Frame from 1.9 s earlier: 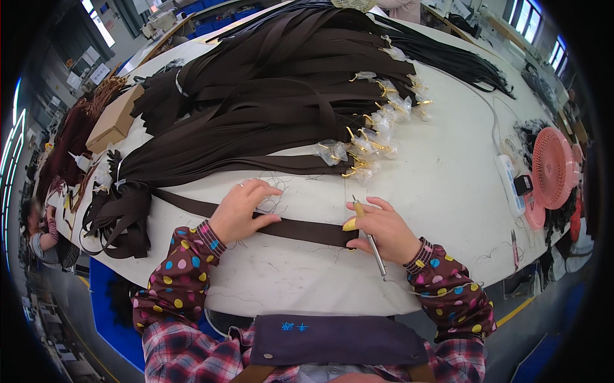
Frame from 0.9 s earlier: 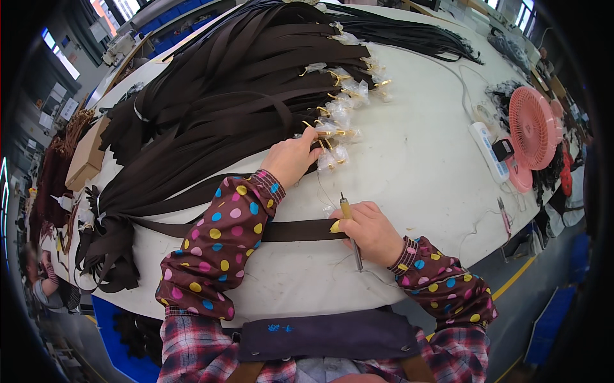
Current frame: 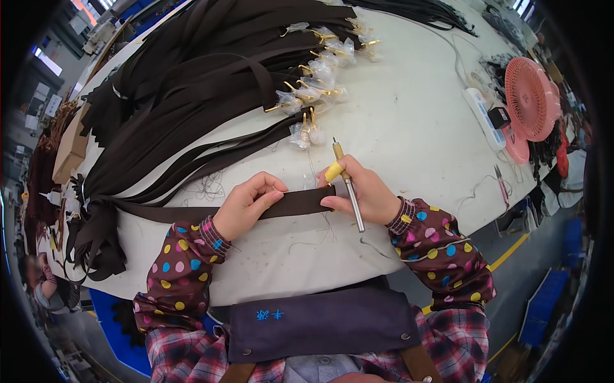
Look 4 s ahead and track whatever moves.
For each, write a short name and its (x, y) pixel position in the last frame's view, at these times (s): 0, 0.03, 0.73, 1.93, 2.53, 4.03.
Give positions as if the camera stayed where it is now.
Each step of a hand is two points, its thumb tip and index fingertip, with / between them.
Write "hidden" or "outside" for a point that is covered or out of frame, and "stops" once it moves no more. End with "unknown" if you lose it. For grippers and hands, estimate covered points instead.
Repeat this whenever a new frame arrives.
pen-shaped soldering iron: (349, 187) (349, 187) (355, 184) (372, 172) stops
brown strap with gold clasp: (269, 207) (269, 209) (266, 205) (230, 206) stops
left hand: (281, 195)/(282, 192) (281, 195)/(282, 194) (276, 196)/(277, 192) (316, 196)/(308, 191) (313, 208)/(308, 196) (315, 203)/(311, 197)
right hand: (325, 203)/(330, 179) (324, 203)/(329, 178) (331, 198)/(338, 176) (338, 181)/(349, 179) stops

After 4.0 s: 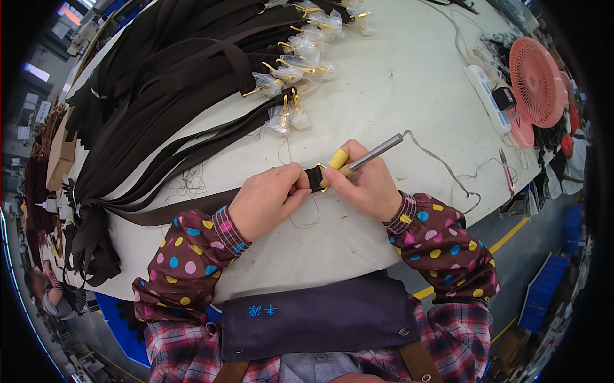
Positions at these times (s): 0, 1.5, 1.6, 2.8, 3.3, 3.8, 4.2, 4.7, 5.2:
brown strap with gold clasp: (209, 204) (208, 201) (209, 201) (292, 187) (297, 191) (287, 191) stops
left hand: (303, 194)/(298, 187) (305, 190)/(297, 182) (305, 190)/(297, 182) (301, 199)/(299, 185) (299, 191)/(299, 182) (302, 172)/(297, 166) stops
right hand: (326, 172)/(336, 168) (323, 176)/(339, 170) (323, 176)/(338, 170) (320, 178)/(335, 171) (321, 177)/(333, 170) (322, 169)/(337, 164) (322, 163)/(336, 158) stops

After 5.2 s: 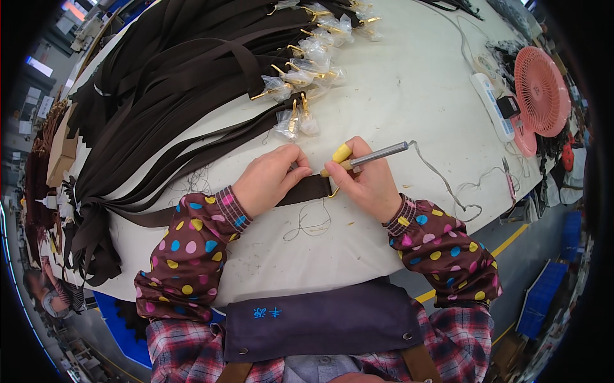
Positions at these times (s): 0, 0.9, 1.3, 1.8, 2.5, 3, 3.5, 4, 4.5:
pen-shaped soldering iron: (366, 159) (359, 161) (375, 157) (373, 170) (368, 170) (377, 169) (374, 169) stops
brown strap with gold clasp: (293, 194) (295, 195) (295, 189) (219, 193) (221, 191) (316, 182) (298, 191) (297, 192) (292, 189)
left hand: (308, 173)/(300, 169) (308, 170)/(301, 166) (298, 190)/(287, 173) (307, 196)/(307, 179) (311, 187)/(303, 180) (313, 186)/(317, 173) (316, 183)/(315, 176) (315, 182)/(316, 175) (315, 168)/(311, 163)
right hand: (326, 166)/(341, 161) (326, 168)/(338, 163) (335, 160)/(347, 156) (335, 175)/(345, 170) (331, 177)/(342, 172) (340, 174)/(351, 170) (336, 175)/(348, 171) (335, 176)/(348, 172) (335, 168)/(347, 165)

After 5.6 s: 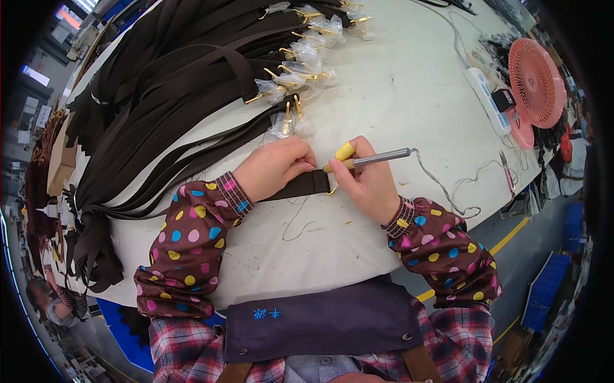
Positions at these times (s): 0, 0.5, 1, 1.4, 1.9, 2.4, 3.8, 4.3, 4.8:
pen-shaped soldering iron: (366, 161) (364, 160) (370, 159) (371, 156) (367, 168) (380, 152) (366, 162) (380, 172) (374, 174)
brown strap with gold clasp: (286, 191) (287, 191) (293, 185) (219, 230) stops
brown strap with gold clasp: (193, 166) (193, 166) (193, 166) (193, 166) (174, 196) (292, 114) (219, 188) (229, 205) (241, 202)
tied bundle of brown straps: (154, 124) (154, 124) (154, 124) (154, 124) (154, 124) (154, 124) (158, 129) (161, 149) (148, 127)
left hand: (309, 167)/(308, 162) (311, 167)/(310, 163) (303, 190)/(297, 174) (258, 168)/(255, 148) (262, 180)/(264, 169) (281, 125)/(282, 119) (148, 129)/(134, 119) (148, 172)/(136, 159) (265, 94)/(263, 82)
right hand: (331, 163)/(344, 161) (330, 163)/(342, 161) (331, 162)/(342, 159) (333, 155)/(334, 150) (339, 159)/(336, 147) (350, 144)/(349, 130) (348, 163)/(352, 149) (358, 171)/(361, 161) (355, 173)/(359, 162)

